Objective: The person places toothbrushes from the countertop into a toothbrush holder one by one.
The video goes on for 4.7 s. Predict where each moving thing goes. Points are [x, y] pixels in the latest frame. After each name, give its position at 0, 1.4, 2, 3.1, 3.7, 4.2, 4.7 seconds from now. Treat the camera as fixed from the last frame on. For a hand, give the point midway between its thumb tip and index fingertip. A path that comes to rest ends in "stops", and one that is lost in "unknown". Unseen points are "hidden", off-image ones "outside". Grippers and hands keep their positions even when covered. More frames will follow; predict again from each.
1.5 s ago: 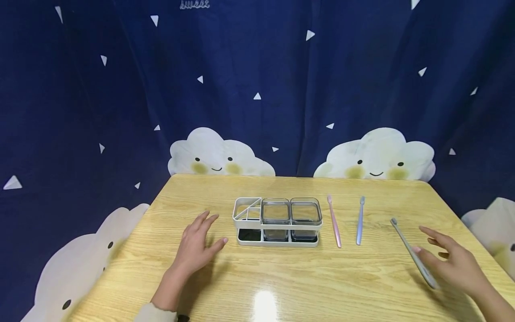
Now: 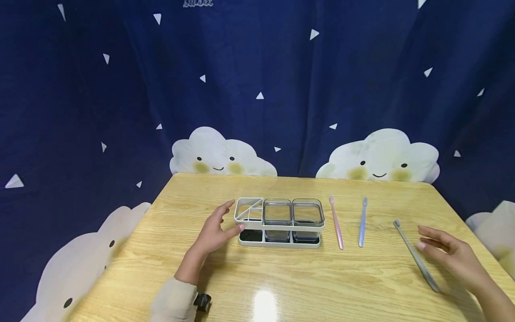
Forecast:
right hand: [420, 235] [420, 235] [418, 237] [406, 241] stops

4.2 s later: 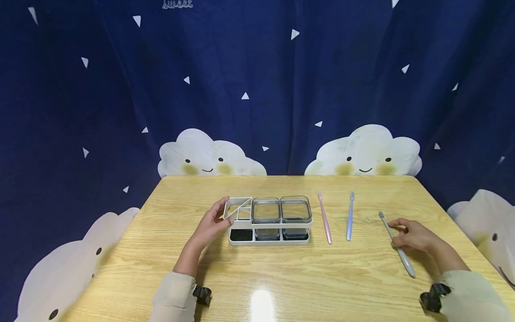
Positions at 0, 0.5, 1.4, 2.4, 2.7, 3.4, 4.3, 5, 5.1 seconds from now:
gray toothbrush: [398, 244] [398, 244] [401, 240] [392, 229] [389, 228] [377, 216] [360, 206] [341, 197] [337, 196]
right hand: [392, 234] [395, 234] [397, 230] [391, 218] [389, 217] [379, 208] [362, 199] [343, 192] [340, 191]

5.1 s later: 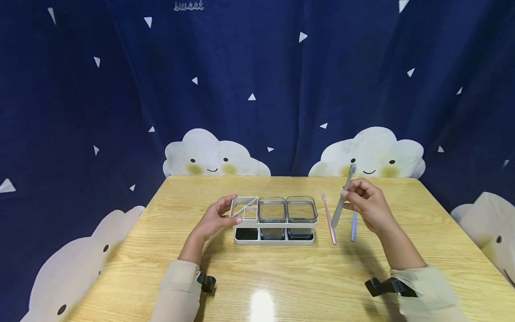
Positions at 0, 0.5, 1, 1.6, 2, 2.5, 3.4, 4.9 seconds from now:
gray toothbrush: [344, 196] [329, 191] [316, 190] [299, 188] [287, 188] [274, 183] [261, 189] [254, 208]
right hand: [346, 192] [332, 186] [320, 184] [303, 183] [290, 184] [278, 180] [264, 186] [258, 204]

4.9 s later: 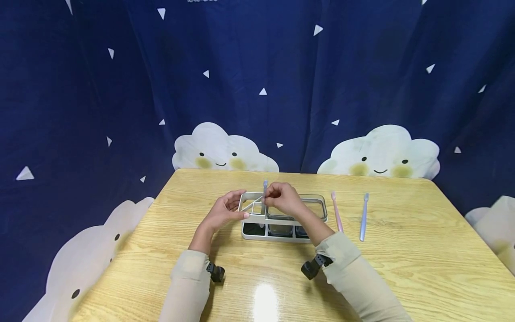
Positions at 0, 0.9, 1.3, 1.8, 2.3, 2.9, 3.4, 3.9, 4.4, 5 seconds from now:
right hand: [267, 200] [278, 198] [286, 202] [294, 202] [308, 198] [322, 197] [333, 197] [341, 200] stops

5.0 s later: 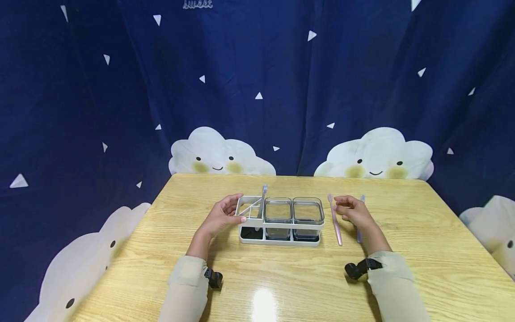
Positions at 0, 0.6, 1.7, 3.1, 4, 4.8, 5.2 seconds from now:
right hand: [338, 203] [335, 206] [334, 212] [334, 214] [337, 208] [338, 203] [337, 200]

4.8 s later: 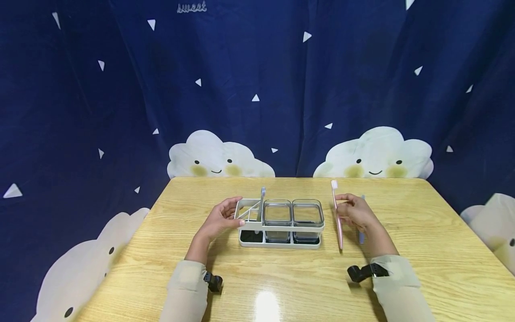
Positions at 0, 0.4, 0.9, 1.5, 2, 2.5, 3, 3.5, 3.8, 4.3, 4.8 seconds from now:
pink toothbrush: [338, 216] [337, 212] [336, 210] [337, 200] [333, 193] [326, 188] [320, 180] [308, 183] [299, 183] [284, 184] [273, 187]
right hand: [338, 204] [337, 201] [336, 201] [338, 194] [336, 188] [327, 183] [321, 177] [311, 180] [303, 180] [288, 181] [277, 184]

